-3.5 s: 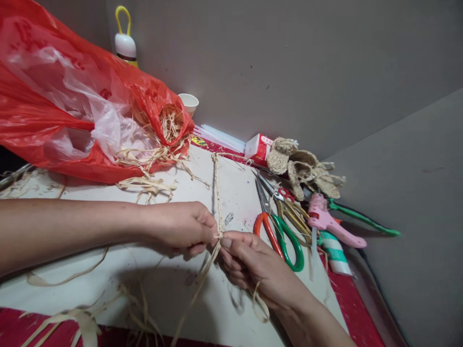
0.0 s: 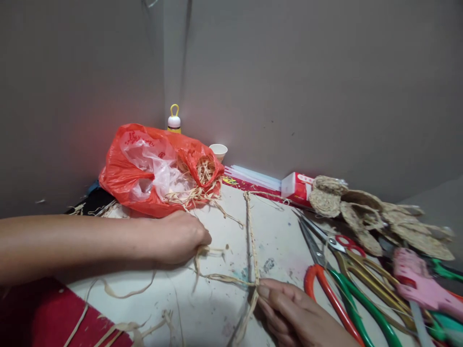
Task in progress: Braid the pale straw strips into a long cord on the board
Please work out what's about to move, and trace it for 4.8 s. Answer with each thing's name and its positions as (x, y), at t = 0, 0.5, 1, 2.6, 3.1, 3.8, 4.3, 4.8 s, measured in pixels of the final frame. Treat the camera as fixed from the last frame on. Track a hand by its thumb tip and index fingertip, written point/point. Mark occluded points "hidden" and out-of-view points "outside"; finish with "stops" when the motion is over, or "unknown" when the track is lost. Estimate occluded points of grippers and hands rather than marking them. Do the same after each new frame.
pale straw strip: (200, 253) (209, 200) (198, 254) hidden hidden (235, 264) (198, 298) (203, 302)
left hand: (198, 248)/(196, 255) (218, 203)/(219, 207) (200, 249)/(205, 261) unknown
right hand: (255, 279)/(272, 317) (257, 281)/(272, 317) (252, 279)/(274, 314) (256, 284)/(278, 318) (258, 283)/(280, 317) (259, 288)/(282, 317) (257, 280)/(281, 316) (258, 278)/(259, 306)

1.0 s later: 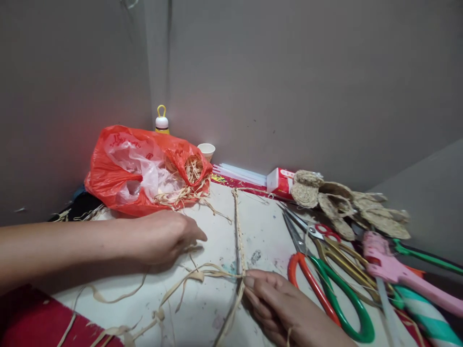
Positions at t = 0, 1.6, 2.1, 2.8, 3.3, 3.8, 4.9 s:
pale straw strip: (187, 253) hidden hidden (221, 259) (188, 296) (193, 299) hidden
right hand: (238, 272)/(259, 302) (243, 276)/(262, 306) (244, 275)/(264, 305) (245, 280)/(265, 305) (242, 272)/(265, 303) (243, 270)/(246, 297) (234, 267)/(235, 301)

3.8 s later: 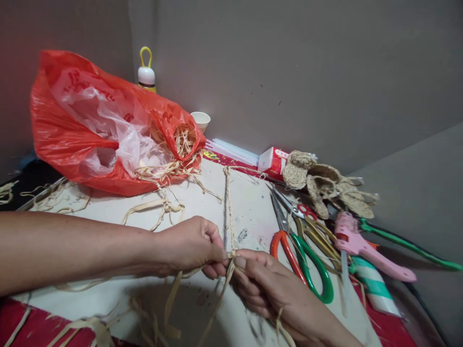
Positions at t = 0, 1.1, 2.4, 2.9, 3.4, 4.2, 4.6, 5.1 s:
left hand: (228, 260)/(225, 256) (224, 263)/(228, 271) (231, 302)/(235, 277) (214, 261)/(221, 248) (232, 263)/(226, 275) (233, 267)/(228, 280) (224, 263)/(222, 275) (226, 265)/(223, 275)
right hand: (234, 254)/(233, 279) (224, 251)/(221, 284) (228, 255)/(230, 286) (223, 254)/(220, 278) (224, 257)/(227, 285) (223, 261)/(232, 288) (231, 265)/(244, 292) (224, 276)/(232, 307)

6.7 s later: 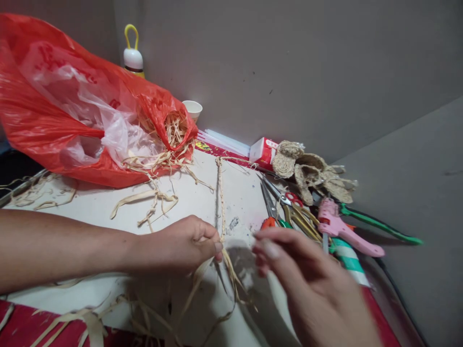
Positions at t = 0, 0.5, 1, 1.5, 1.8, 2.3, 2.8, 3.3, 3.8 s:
left hand: (228, 250)/(222, 264) (225, 254)/(212, 263) (222, 256)/(209, 263) (222, 253)/(207, 260) (216, 249)/(203, 261) unknown
right hand: (266, 250)/(259, 250) (216, 257)/(205, 256) (224, 249)/(213, 266) (224, 246)/(240, 274) (220, 243)/(239, 275) (218, 240)/(234, 278) (219, 244)/(220, 266) (219, 247)/(219, 266) (219, 251)/(220, 271)

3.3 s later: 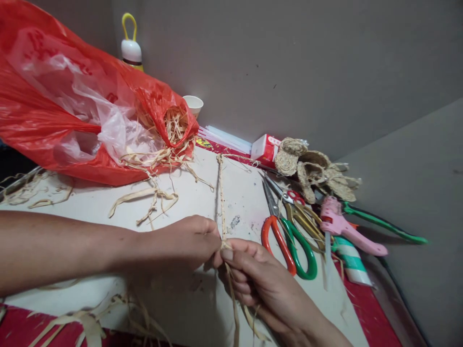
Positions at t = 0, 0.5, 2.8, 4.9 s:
left hand: (219, 250)/(218, 257) (220, 248)/(218, 268) (234, 261)/(228, 272) (234, 285)/(236, 287)
right hand: (220, 248)/(219, 267) (219, 251)/(220, 271) (270, 277)/(259, 285) (216, 250)/(221, 287)

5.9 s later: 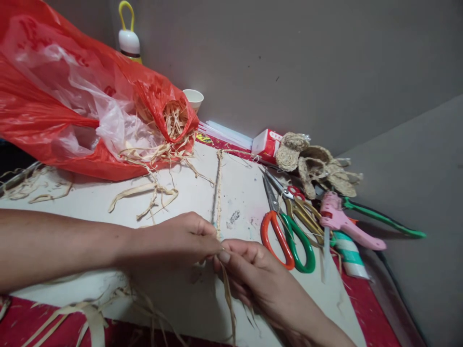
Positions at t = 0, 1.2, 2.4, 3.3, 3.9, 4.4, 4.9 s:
braided straw cord: (218, 217) (216, 218) (206, 203) (205, 204) (203, 210) (207, 217) hidden
thin pale straw strip: hidden hidden (129, 159) (152, 71) (221, 67) (245, 195) (188, 147)
left hand: (227, 247)/(212, 265) (213, 248)/(211, 262) (207, 256)/(205, 260) (210, 255)/(212, 264) (205, 254)/(207, 261) (217, 254)/(206, 259) unknown
right hand: (217, 248)/(219, 273) (217, 152)/(219, 163) (132, 140)/(126, 143) outside unknown

